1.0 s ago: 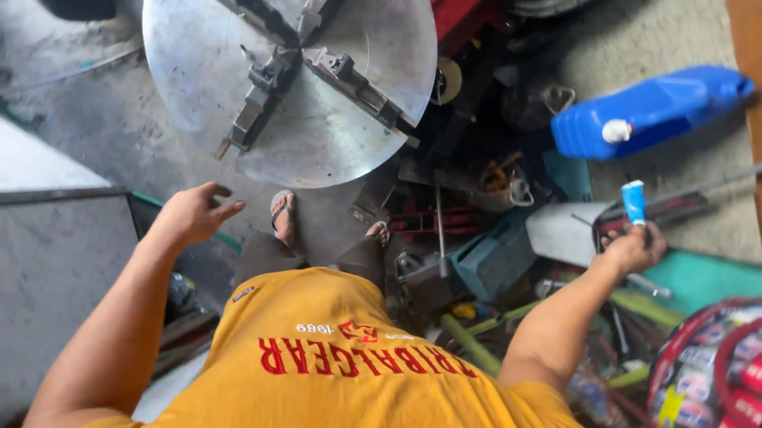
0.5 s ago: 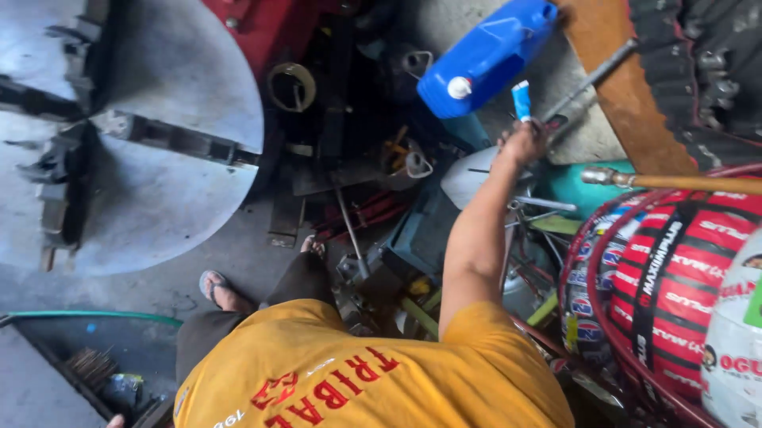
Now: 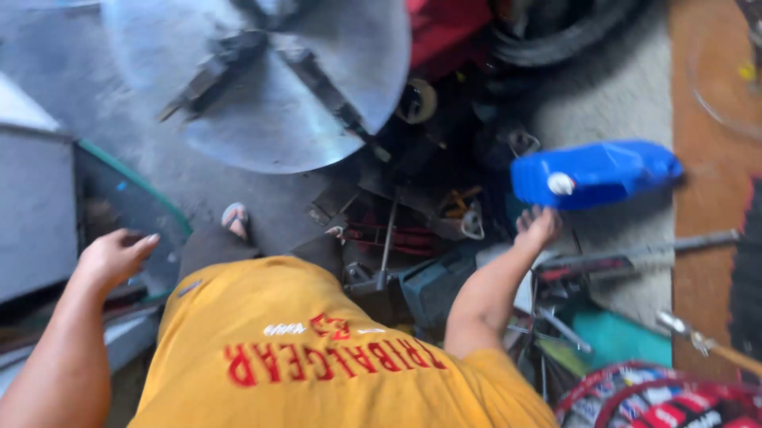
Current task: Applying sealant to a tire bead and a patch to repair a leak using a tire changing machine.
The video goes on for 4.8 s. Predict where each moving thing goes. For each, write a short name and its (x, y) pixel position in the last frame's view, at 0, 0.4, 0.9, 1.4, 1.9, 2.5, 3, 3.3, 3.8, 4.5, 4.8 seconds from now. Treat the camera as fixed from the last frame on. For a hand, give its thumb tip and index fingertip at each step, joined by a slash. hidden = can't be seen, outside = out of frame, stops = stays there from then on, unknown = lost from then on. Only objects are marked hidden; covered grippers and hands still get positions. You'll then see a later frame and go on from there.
small blue and white sealant tube: hidden hidden hidden hidden (363, 164) (592, 241) hidden hidden hidden hidden hidden
small metal socket: (164, 88) (169, 59) (219, 1) (240, 15) (318, 157) hidden hidden hidden hidden hidden hidden
left hand: (154, 233)/(147, 241) (188, 71)/(179, 60) (233, 17)/(229, 16) (232, 6)/(239, 26) (318, 144)/(310, 156) (296, 171)/(286, 176) (311, 189)/(298, 187) (316, 209)/(312, 200) (247, 228)/(235, 219) (273, 247)/(266, 241) (307, 284)/(303, 266)
right hand: (543, 201)/(550, 202) (411, 210)/(410, 205) (392, 286)/(395, 282) (304, 162)/(314, 156) (354, 167)/(369, 163) (588, 248)/(578, 248) (462, 248)/(448, 248) (388, 298)/(384, 299) (302, 355)/(299, 355) (352, 385)/(338, 393) outside

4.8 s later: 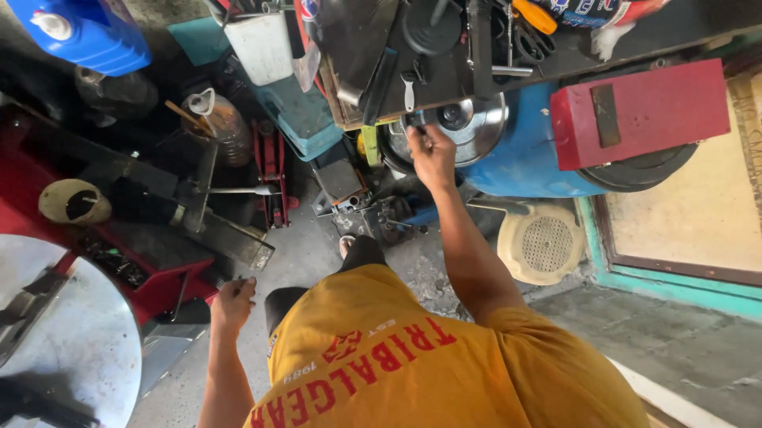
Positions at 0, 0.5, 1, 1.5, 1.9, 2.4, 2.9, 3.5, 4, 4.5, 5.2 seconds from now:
small metal socket: hidden hidden hidden (271, 203) (261, 226) (249, 253) (268, 236) hidden hidden hidden (209, 360)
dark flat metal bar: (481, 50) (481, 50) (484, 47) (431, 99) (396, 34) (379, 26) (379, 26) hidden hidden hidden hidden
long steel socket wrench handle: (469, 33) (469, 33) (469, 33) (469, 33) (469, 33) (469, 21) (464, 43) (334, 163) (139, 222) (121, 138) outside
left hand: (251, 280)/(245, 285) (303, 199)/(292, 198) (347, 119)/(334, 95) (287, 201)/(273, 189) (291, 226)/(276, 214) (264, 248)/(252, 241) (282, 225)/(270, 219) (320, 194)/(324, 181) (163, 261)/(176, 253) (135, 186)/(122, 175) (209, 343)/(214, 348)
right hand: (407, 131)/(407, 135) (390, 133)/(395, 133) (474, 85)/(503, 67) (453, 146)/(457, 132) (408, 56)/(424, 36) (462, 45)/(480, 50) (465, 68)/(459, 76) (317, 247)/(317, 244) (177, 170)/(200, 124) (184, 118)/(184, 124) outside

